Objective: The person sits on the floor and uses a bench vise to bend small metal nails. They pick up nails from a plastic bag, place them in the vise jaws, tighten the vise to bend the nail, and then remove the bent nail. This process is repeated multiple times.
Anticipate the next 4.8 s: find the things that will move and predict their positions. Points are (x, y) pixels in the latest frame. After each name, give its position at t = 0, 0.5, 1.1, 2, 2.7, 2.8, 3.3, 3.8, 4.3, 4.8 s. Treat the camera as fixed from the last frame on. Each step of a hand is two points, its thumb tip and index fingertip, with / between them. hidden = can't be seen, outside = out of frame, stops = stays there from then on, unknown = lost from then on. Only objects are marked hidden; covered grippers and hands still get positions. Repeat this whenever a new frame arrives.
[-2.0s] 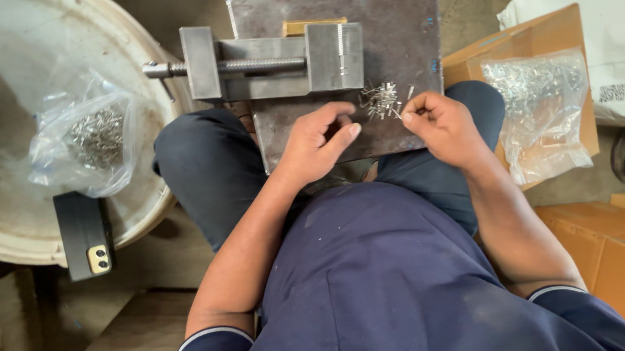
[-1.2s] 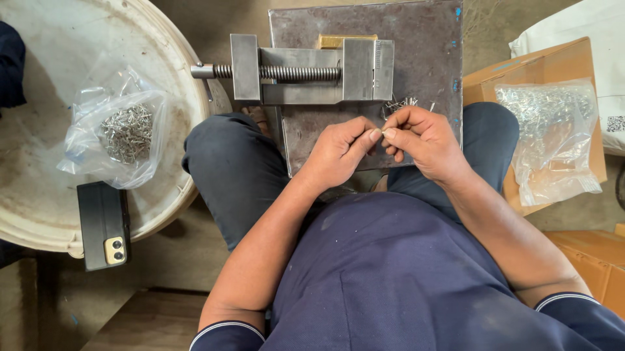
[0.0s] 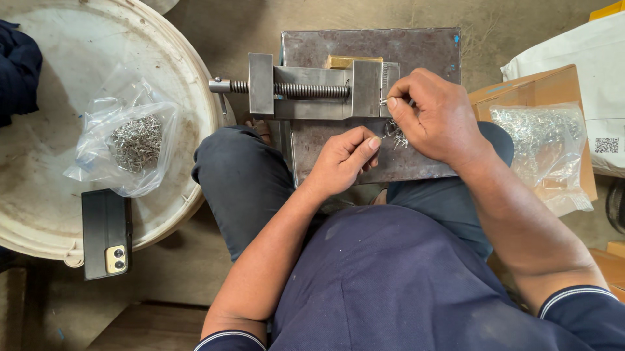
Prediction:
small metal nail: (382, 138) (382, 144) (385, 103) hidden hidden hidden hidden hidden hidden hidden
small metal nail: (434, 123) (434, 123) (434, 124) (433, 125) (385, 144) (384, 143) (385, 99) (384, 101) hidden hidden
small metal nail: hidden hidden hidden (418, 138) (418, 138) (418, 138) (418, 138) (418, 138) (418, 138) (394, 152)
left hand: (376, 140)/(376, 154) (373, 143)/(377, 157) (376, 143)/(377, 142) (373, 147)/(375, 143) (382, 151)/(389, 152) (381, 150)/(386, 155) (382, 148)/(385, 145) (384, 149)/(386, 145) (378, 149)/(379, 143) (384, 153)/(387, 143)
right hand: (392, 99)/(396, 98) (386, 147)/(389, 139) (389, 106)/(391, 101) (434, 122)/(438, 112) (388, 142)/(393, 137) (389, 143)/(392, 138) (393, 99)/(397, 96) (392, 104)/(395, 98) (430, 143)/(432, 137) (409, 150)/(406, 152)

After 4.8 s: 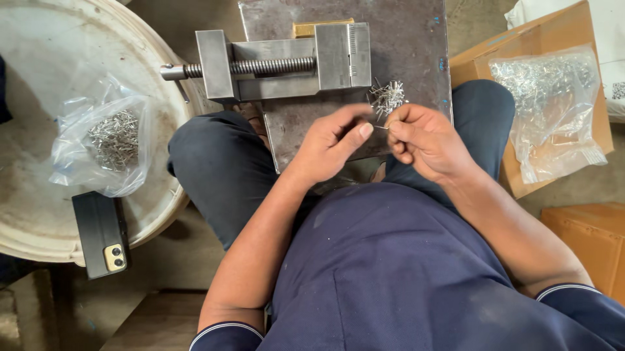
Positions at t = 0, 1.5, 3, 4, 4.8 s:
small metal nail: hidden hidden (372, 91) (363, 81) hidden
right hand: (395, 123)/(392, 126) (418, 84)/(418, 75) (380, 90)/(384, 86) (368, 81)/(372, 77) (411, 112)/(414, 102)

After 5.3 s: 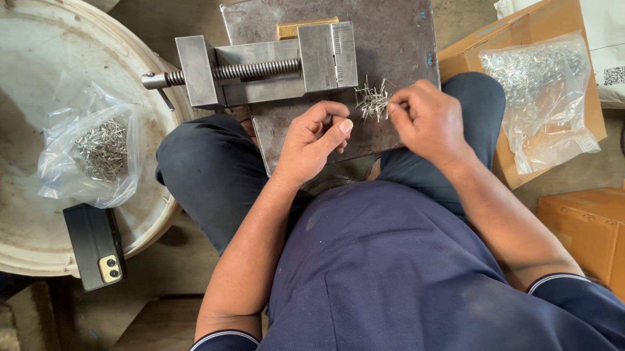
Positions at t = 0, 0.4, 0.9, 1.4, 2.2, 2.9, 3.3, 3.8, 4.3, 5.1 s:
small metal nail: hidden hidden (388, 78) (358, 121) (348, 119) (340, 82) (344, 77) hidden hidden hidden
left hand: (346, 126)/(348, 118) (347, 128)/(349, 120) (349, 128)/(350, 119) (353, 127)/(363, 126) (339, 119)/(346, 136) (348, 123)/(351, 122) (349, 123)/(350, 121) (344, 121)/(346, 119) (348, 125)/(349, 120) (350, 126)/(351, 123)
right hand: (390, 104)/(394, 102) (375, 113)/(380, 88) (392, 82)/(397, 77) (365, 124)/(361, 119) (356, 118)/(358, 110) (347, 81)/(350, 76) (354, 82)/(354, 73) (371, 119)/(374, 109) stops

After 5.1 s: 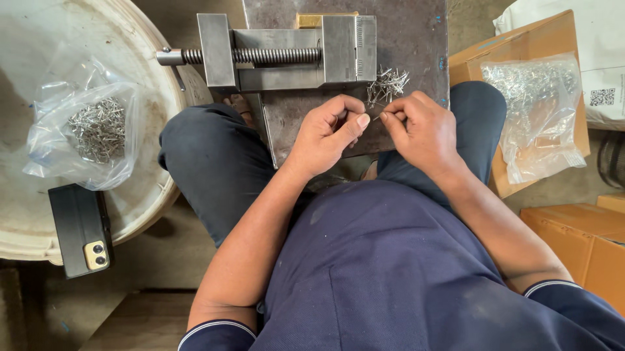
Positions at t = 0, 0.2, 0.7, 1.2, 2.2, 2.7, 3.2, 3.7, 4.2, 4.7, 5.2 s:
small metal nail: (377, 117) (379, 117) (373, 117) (366, 78) hidden hidden hidden hidden hidden hidden hidden
small metal nail: hidden hidden hidden hidden (401, 112) (373, 122) (376, 86) (366, 78) (365, 76) hidden hidden
left hand: (364, 119)/(364, 117) (369, 122)/(367, 113) (372, 124)/(367, 132) (366, 119)/(369, 113) (363, 120)/(364, 111) (375, 131)/(376, 135) (370, 124)/(374, 118) (375, 129)/(374, 121) (375, 129)/(374, 121) (369, 127)/(371, 119) (366, 123)/(368, 115)
right hand: (384, 114)/(390, 109) (382, 111)/(389, 109) (379, 117)/(381, 110) (372, 80)/(376, 74) (407, 109)/(411, 102) (380, 121)/(387, 116) (384, 89)/(388, 85) (372, 79)/(377, 75) (371, 82)/(374, 73) (422, 95)/(424, 88) (384, 112)/(387, 104)

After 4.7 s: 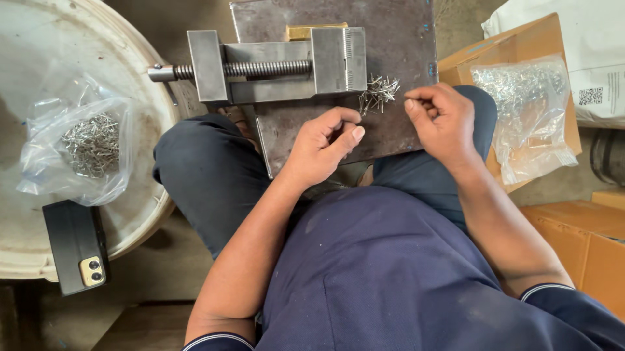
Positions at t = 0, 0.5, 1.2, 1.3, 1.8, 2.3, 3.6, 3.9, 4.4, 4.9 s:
small metal nail: hidden (367, 113) (378, 111) (373, 114) (359, 129) (361, 102) (351, 84) (351, 85) (350, 82) hidden
left hand: (359, 133)/(360, 125) (355, 129)/(357, 121) (362, 133)/(360, 117) (361, 132)/(360, 111) (353, 126)/(352, 139) (356, 128)/(348, 145) (356, 128)/(350, 145) (356, 127)/(351, 144) (356, 128)/(351, 144) (342, 117)/(348, 129)
right hand: (409, 100)/(411, 93) (373, 117)/(376, 109) (394, 111)/(390, 110) (390, 113)/(386, 114) (366, 136)/(365, 130) (372, 104)/(378, 100) (358, 84)/(364, 81) (356, 85)/(362, 82) (353, 86)/(359, 83) (362, 117)/(365, 105)

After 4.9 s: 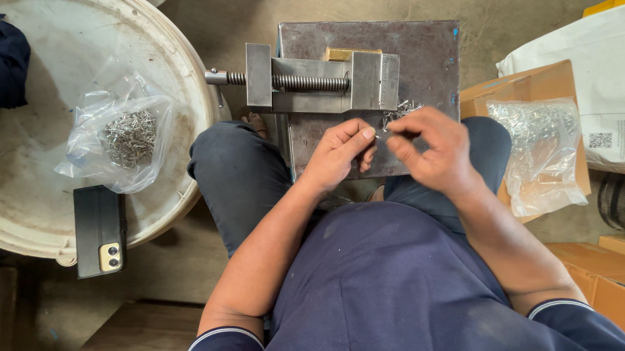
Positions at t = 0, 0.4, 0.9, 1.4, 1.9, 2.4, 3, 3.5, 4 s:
small metal nail: (377, 137) (379, 137) (386, 100) hidden hidden hidden hidden hidden hidden
small metal nail: hidden hidden hidden hidden hidden (412, 133) (392, 144) (390, 150) (391, 143)
left hand: (370, 132)/(374, 144) (371, 132)/(376, 146) (381, 139)/(379, 143) (377, 138)/(376, 140) (381, 142)/(379, 143) (387, 145)/(385, 141) (391, 153)/(392, 160) (400, 163)/(381, 161) (394, 151)/(394, 152)
right hand: (391, 133)/(395, 122) (387, 136)/(393, 131) (391, 101)/(395, 100) (422, 113)/(425, 108) (408, 139)/(410, 129) (413, 139)/(417, 133) (398, 146)/(398, 140) (396, 144)/(397, 135) (404, 138)/(409, 128)

